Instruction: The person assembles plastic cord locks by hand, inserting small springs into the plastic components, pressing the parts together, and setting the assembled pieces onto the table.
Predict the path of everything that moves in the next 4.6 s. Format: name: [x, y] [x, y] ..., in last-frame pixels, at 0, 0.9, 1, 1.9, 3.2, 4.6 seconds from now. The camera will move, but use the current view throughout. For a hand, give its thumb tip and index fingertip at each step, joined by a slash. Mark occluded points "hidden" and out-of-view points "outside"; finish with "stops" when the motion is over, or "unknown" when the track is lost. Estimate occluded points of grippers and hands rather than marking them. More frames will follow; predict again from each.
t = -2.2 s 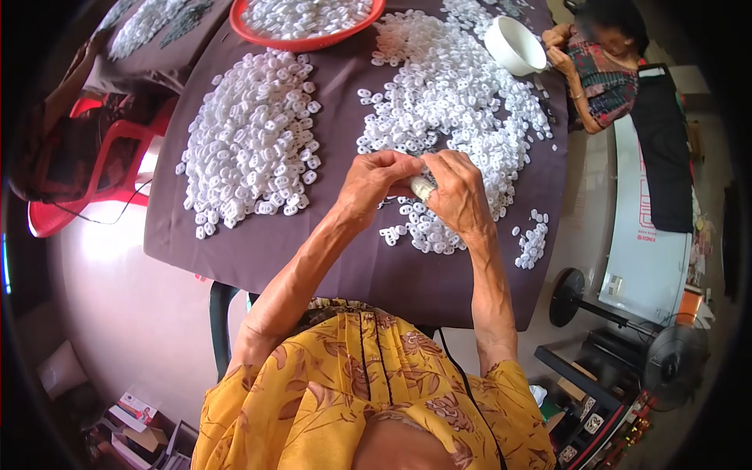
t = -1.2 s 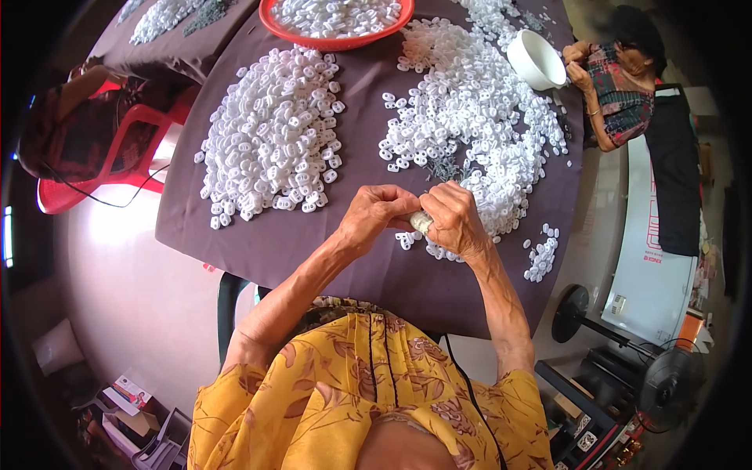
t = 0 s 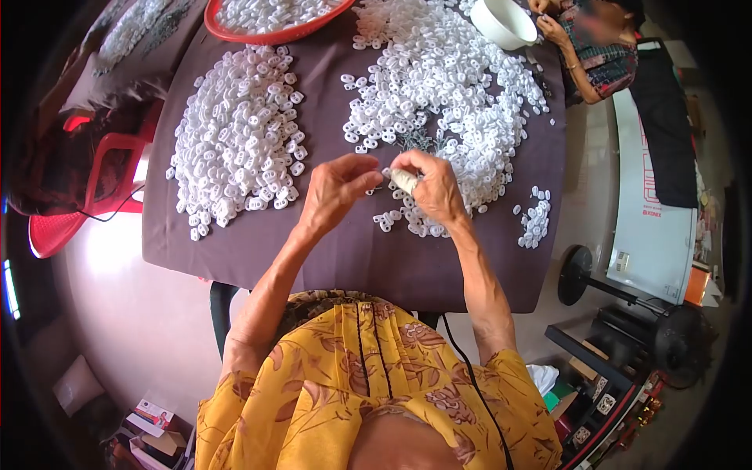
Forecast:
white plastic cord lock plunger: [387, 173] [363, 147] [361, 146] [420, 118] [418, 128] [405, 122]
left hand: [375, 175]/[371, 172] [358, 151]/[360, 149] [357, 150]/[358, 150] [412, 121]/[415, 120] [414, 135]/[416, 131] [406, 126]/[410, 131]
right hand: [396, 173]/[396, 169] [386, 188]/[385, 186] [393, 184]/[390, 180] [447, 139]/[447, 119] [446, 150]/[434, 128] [425, 136]/[420, 124]

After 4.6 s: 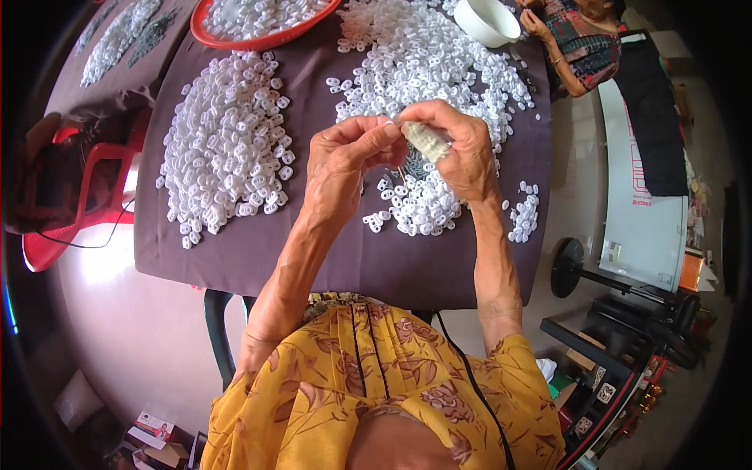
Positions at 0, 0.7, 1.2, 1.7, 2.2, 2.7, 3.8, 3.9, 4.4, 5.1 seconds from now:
white plastic cord lock plunger: [390, 122] [364, 111] [392, 125] [394, 126] [390, 123] [389, 123] [395, 125] stops
white plastic cord lock housing: hidden hidden [427, 130] [426, 120] [414, 115] [413, 116] [409, 120] [410, 121] [410, 125] [407, 133]
left hand: [392, 127]/[396, 131] [363, 116]/[367, 115] [390, 129]/[394, 128] [398, 129]/[401, 131] [393, 128]/[397, 128] [392, 129]/[396, 128] [400, 128]/[406, 131] [400, 129]/[407, 131] [399, 130]/[406, 131] [390, 127]/[401, 135]
right hand: [411, 135]/[405, 124] [393, 195]/[392, 197] [437, 132]/[431, 117] [438, 131]/[430, 107] [429, 127]/[417, 100] [428, 134]/[416, 104] [425, 130]/[418, 109] [423, 130]/[416, 110] [424, 136]/[415, 117] [406, 148]/[403, 115]

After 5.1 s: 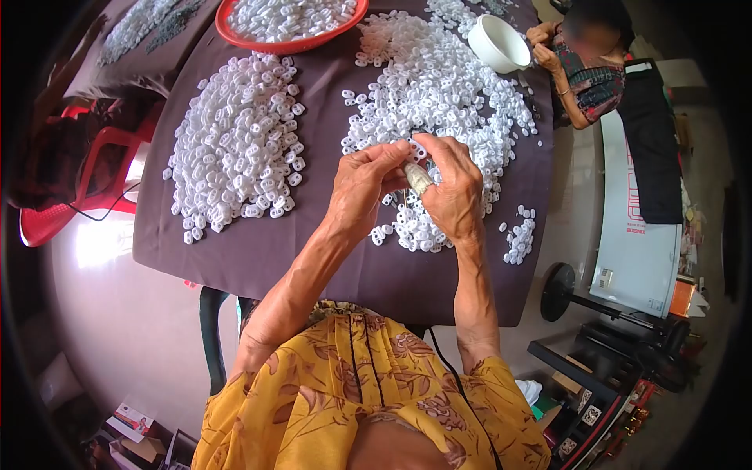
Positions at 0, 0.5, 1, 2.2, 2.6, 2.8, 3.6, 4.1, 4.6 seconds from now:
white plastic cord lock plunger: [414, 147] [416, 153] [413, 154] [415, 161] [367, 155] [337, 152] [252, 150] hidden hidden
left hand: [405, 144]/[414, 153] [405, 143]/[410, 154] [403, 146]/[410, 156] [407, 149]/[412, 161] [406, 148]/[409, 158] [392, 138]/[395, 148] [250, 155]/[244, 147] [374, 189]/[377, 181] [381, 201]/[384, 195]
right hand: [417, 166]/[418, 134] [416, 169]/[419, 140] [415, 172]/[418, 143] [422, 172]/[420, 153] [419, 164]/[415, 151] [404, 153]/[403, 146] [402, 194]/[394, 190] [409, 190]/[410, 187] [421, 188]/[412, 181]

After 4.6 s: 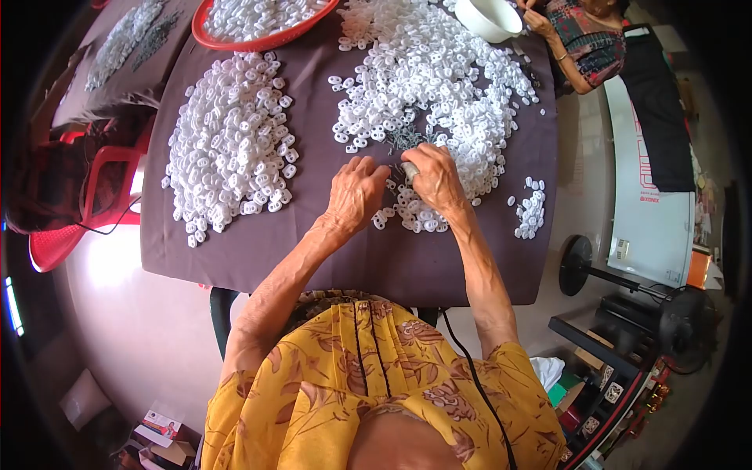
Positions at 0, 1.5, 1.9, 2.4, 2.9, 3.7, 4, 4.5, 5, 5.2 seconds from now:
white plastic cord lock plunger: hidden [366, 146] [368, 148] [369, 145] [388, 154] [403, 137] [402, 139] [403, 143] [379, 126] [349, 116]
left hand: [379, 184]/[381, 178] [369, 149]/[369, 149] [372, 152]/[373, 149] [372, 150]/[370, 149] [394, 160]/[390, 156] [405, 142]/[408, 138] [404, 145]/[407, 139] [402, 149]/[404, 141] [379, 132]/[381, 128] [349, 119]/[353, 114]
right hand: [419, 167]/[409, 160] [408, 169]/[402, 167] [406, 169]/[400, 167] [397, 185]/[398, 185] [412, 165]/[408, 159] [442, 150]/[423, 130] [443, 158]/[421, 133] [433, 155]/[421, 136] [419, 132]/[405, 113] [377, 165]/[374, 156]

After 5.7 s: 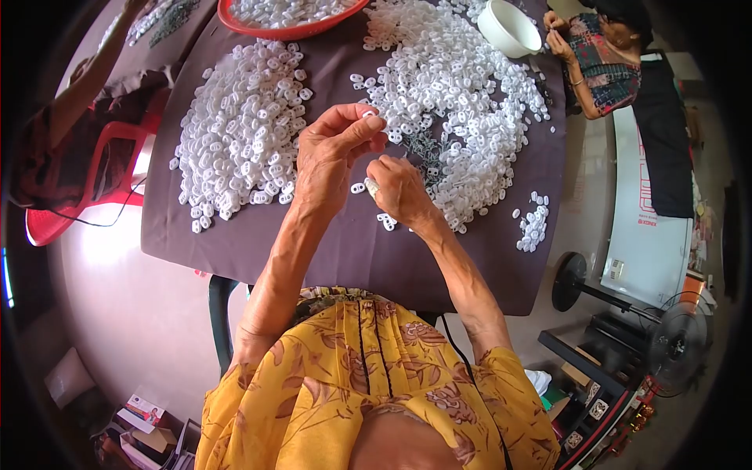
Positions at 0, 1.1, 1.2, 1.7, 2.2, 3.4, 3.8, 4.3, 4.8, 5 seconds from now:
white plastic cord lock plunger: [370, 114] [418, 119] [431, 120] [434, 126] [434, 128] [431, 132] [434, 133] [432, 134] [433, 136] [431, 142]
white plastic cord lock housing: hidden [451, 118] [458, 117] [460, 118] [458, 121] [447, 126] [448, 128] [439, 132] stops
left hand: [374, 119]/[372, 114] [426, 125]/[420, 119] [437, 126]/[434, 122] [443, 130]/[438, 128] [442, 135]/[438, 132] [437, 137]/[435, 135] [442, 140]/[440, 138] [437, 141]/[434, 134] [421, 124]/[431, 137] [414, 117]/[425, 135]
right hand: [377, 177]/[380, 181] [462, 130]/[452, 105] [468, 130]/[460, 104] [475, 131]/[462, 103] [469, 131]/[460, 108] [466, 142]/[450, 114] [466, 143]/[452, 118] [455, 144]/[444, 122] [436, 151]/[439, 120] [437, 154]/[440, 124]

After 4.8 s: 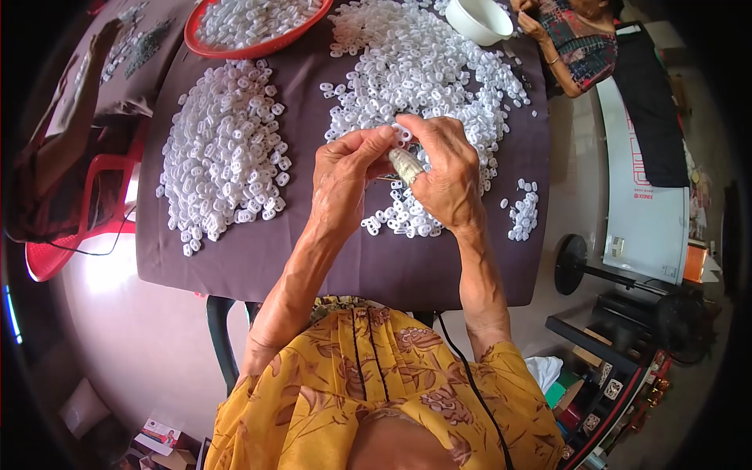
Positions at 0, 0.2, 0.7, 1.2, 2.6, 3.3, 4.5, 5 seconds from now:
white plastic cord lock plunger: [398, 137] [397, 144] [401, 152] [403, 152] [402, 158] [405, 162] hidden hidden
white plastic cord lock housing: [403, 134] [402, 137] [404, 144] [409, 146] [407, 155] [407, 162] hidden hidden
left hand: [383, 127]/[397, 139] [376, 121]/[391, 138] [385, 131]/[395, 144] [391, 135]/[400, 146] [391, 143]/[399, 155] [397, 150]/[399, 160] [396, 159]/[397, 169] [378, 152]/[382, 160]
right hand: [404, 152]/[402, 120] [406, 155]/[403, 124] [411, 160]/[403, 130] [415, 162]/[407, 130] [411, 168]/[412, 146] [413, 168]/[412, 159] [409, 168]/[406, 166] [385, 165]/[395, 159]

